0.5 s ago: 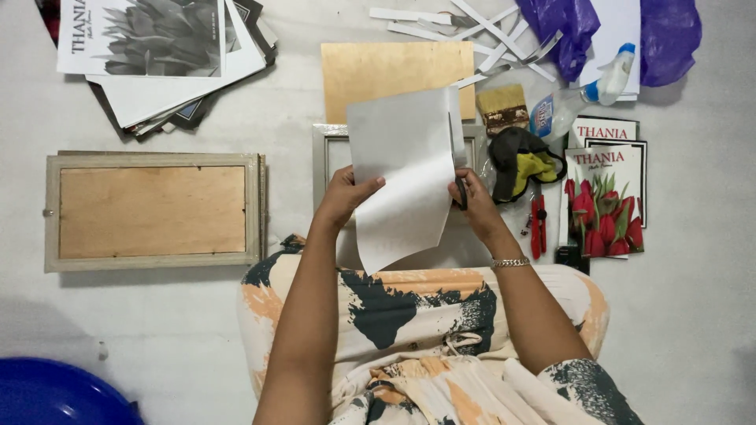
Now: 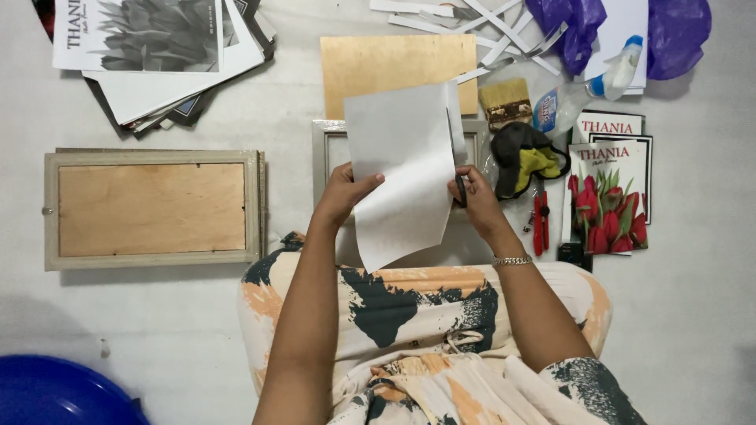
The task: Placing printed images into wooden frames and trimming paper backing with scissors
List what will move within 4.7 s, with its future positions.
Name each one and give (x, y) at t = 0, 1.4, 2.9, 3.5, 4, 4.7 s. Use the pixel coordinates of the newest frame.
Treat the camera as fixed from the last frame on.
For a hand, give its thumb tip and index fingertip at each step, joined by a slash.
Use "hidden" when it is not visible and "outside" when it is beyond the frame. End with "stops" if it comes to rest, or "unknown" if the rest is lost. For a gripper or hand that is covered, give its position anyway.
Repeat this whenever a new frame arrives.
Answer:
white paper sheet: (400, 175) (408, 178) (417, 185) (416, 177) (386, 153) (347, 151)
black-handled scissors: (456, 171) (463, 166) (471, 157) (471, 154) (488, 151) (433, 96)
thin white paper strip: hidden hidden hidden hidden (451, 125) (414, 97)
left hand: (382, 180)/(376, 176) (385, 187)/(383, 177) (387, 198)/(389, 186) (387, 198)/(387, 185) (371, 174)/(368, 165) (336, 141)/(321, 153)
right hand: (450, 182)/(455, 174) (454, 175)/(457, 171) (465, 162)/(468, 165) (465, 164)/(470, 165) (488, 153)/(478, 153) (436, 120)/(446, 100)

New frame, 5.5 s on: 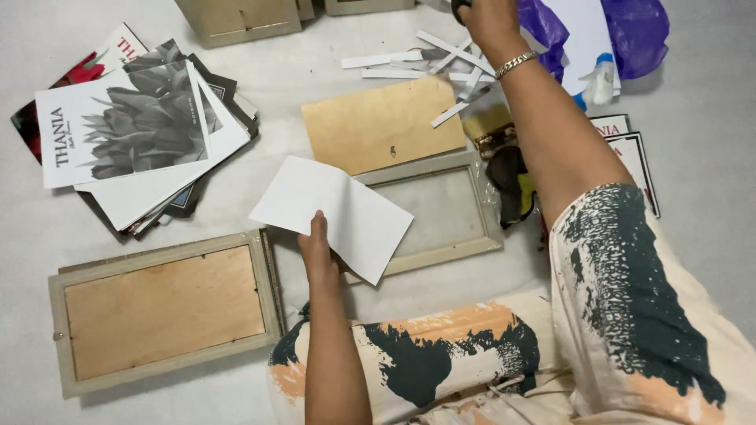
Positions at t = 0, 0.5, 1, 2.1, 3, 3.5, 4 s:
white paper sheet: (337, 216) (325, 220) (331, 218) (379, 218) (396, 215) stops
black-handled scissors: (459, 8) (525, 159) (511, 221) (541, 234) stops
thin white paper strip: (435, 5) (475, 76) stops
left hand: (321, 206)/(308, 222) (307, 209)/(300, 220) (318, 230)/(317, 243) (367, 190)/(375, 173) (347, 252)/(338, 226) (364, 251)/(353, 222) (365, 255)/(357, 227)
right hand: (451, 40)/(454, 19) (518, 176)/(531, 158) (506, 239)/(519, 226) (438, 217)/(439, 211) (451, 208)/(462, 189) (438, 226)/(435, 204) (435, 232)/(432, 207)

